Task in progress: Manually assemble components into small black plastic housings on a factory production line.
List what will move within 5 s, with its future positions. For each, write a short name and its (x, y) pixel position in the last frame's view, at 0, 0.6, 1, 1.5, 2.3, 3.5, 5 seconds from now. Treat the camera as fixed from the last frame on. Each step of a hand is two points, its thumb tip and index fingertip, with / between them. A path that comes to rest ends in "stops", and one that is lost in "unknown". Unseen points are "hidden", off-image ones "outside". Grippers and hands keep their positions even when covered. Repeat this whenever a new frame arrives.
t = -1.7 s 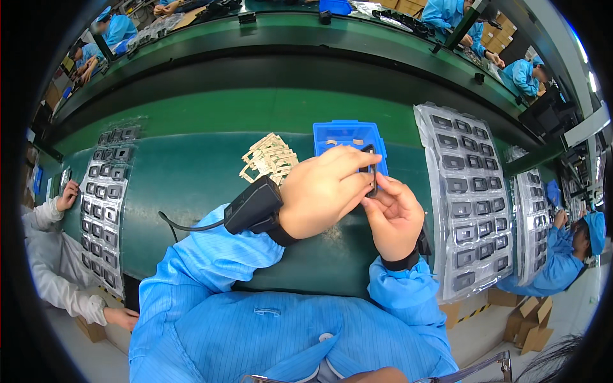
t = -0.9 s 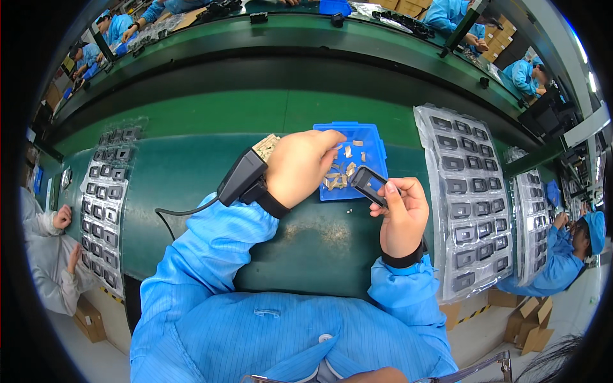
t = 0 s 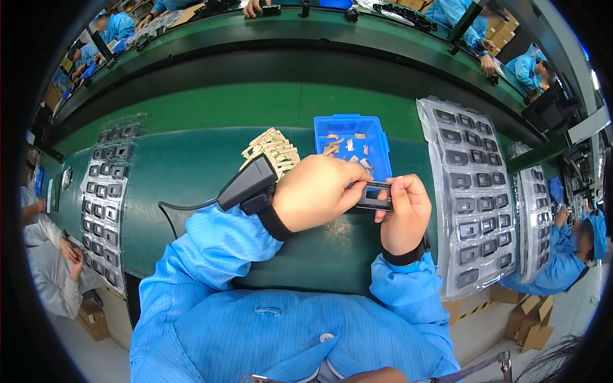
black plastic housing: (373, 195) (398, 238) (494, 266) hidden hidden (488, 271) (488, 271)
black plastic housing: (444, 117) (444, 117) (444, 117) (444, 117) (446, 116) (335, 245) (337, 243)
adhesive frame gasket: hidden hidden hidden hidden hidden (274, 142) (360, 177)
left hand: (361, 188)/(362, 180) (373, 211)/(358, 212) (378, 274)/(366, 268) (379, 277)/(365, 271) (373, 259)/(362, 254) (275, 155)/(270, 144) (347, 153)/(344, 147)
right hand: (397, 178)/(390, 183) (415, 224)/(416, 208) (497, 259)/(502, 261) (485, 139)/(483, 137) (441, 111)/(450, 117) (338, 248)/(344, 240) (375, 176)/(369, 178)

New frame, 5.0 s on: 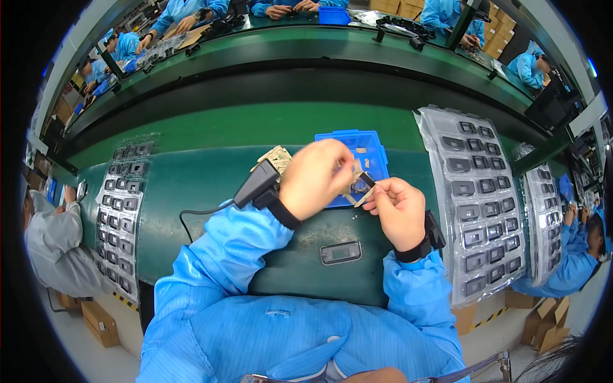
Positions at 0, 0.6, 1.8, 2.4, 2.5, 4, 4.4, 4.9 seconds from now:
adhesive frame gasket: (360, 189) (384, 182) (371, 186) (369, 189) (369, 190) (367, 193) (362, 192) (364, 184)
left hand: (346, 167)/(343, 161) (353, 196)/(359, 185) (360, 182)/(357, 178) (363, 187)/(368, 177) (362, 188)/(368, 178) (364, 190)/(363, 184) (354, 179)/(354, 174) (352, 165)/(355, 154)
right hand: (375, 187)/(370, 189) (401, 176)/(394, 178) (382, 182)/(376, 180) (378, 185)/(371, 181) (377, 186)/(370, 182) (376, 189)/(369, 185) (372, 193)/(369, 185) (382, 184)/(379, 179)

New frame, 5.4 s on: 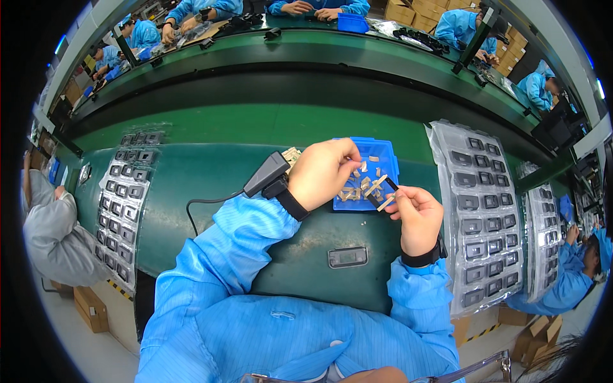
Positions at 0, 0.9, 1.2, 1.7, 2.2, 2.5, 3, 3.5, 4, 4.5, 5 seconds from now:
adhesive frame gasket: (382, 192) (392, 185) (396, 190) (407, 175) (407, 177) (405, 177) (405, 175) (403, 178) (397, 177) (399, 180) (389, 180)
left hand: (356, 164)/(356, 159) (383, 179)/(380, 177) (393, 179)/(391, 178) (268, 179)/(343, 163) (276, 181)/(335, 175) (274, 209)/(335, 175) (227, 371)/(306, 318) (240, 374)/(313, 319) (198, 118)/(261, 101) (211, 80)/(235, 101) (191, 100)/(212, 114)
right hand: (396, 192)/(394, 188) (407, 189)/(403, 177) (416, 205)/(405, 175) (409, 196)/(412, 182) (408, 196)/(412, 184) (408, 195)/(412, 183) (406, 200)/(408, 191) (410, 202)/(408, 194) (401, 196)/(404, 187) (402, 195)/(404, 187) (397, 196)/(398, 189)

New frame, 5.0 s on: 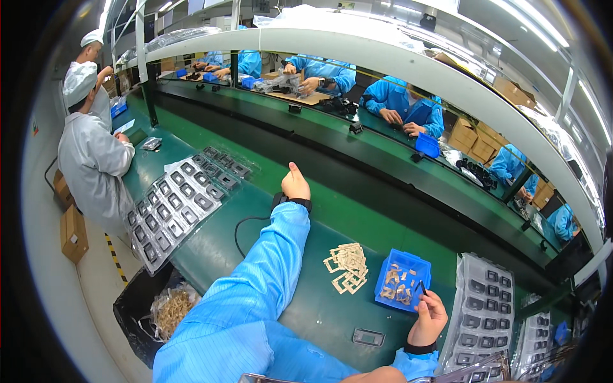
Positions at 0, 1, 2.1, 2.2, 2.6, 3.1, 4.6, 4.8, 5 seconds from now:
adhesive frame gasket: (420, 289) (415, 296) (411, 298) (426, 299) (440, 305) (440, 311) (368, 331) stops
left hand: (291, 160)/(299, 180) (296, 162)/(303, 178) (338, 172)/(367, 180) (359, 185)/(383, 204) (393, 327)/(379, 312) (347, 340)/(367, 324) (343, 339)/(360, 320) (343, 338)/(359, 326) (343, 338)/(361, 326)
right hand: (422, 302)/(424, 298) (409, 309)/(414, 306) (415, 310)/(417, 301) (431, 309)/(425, 296) (446, 313)/(437, 290) (445, 320)/(442, 286) (376, 342)/(386, 323) (373, 341)/(382, 320) (371, 341)/(382, 319)

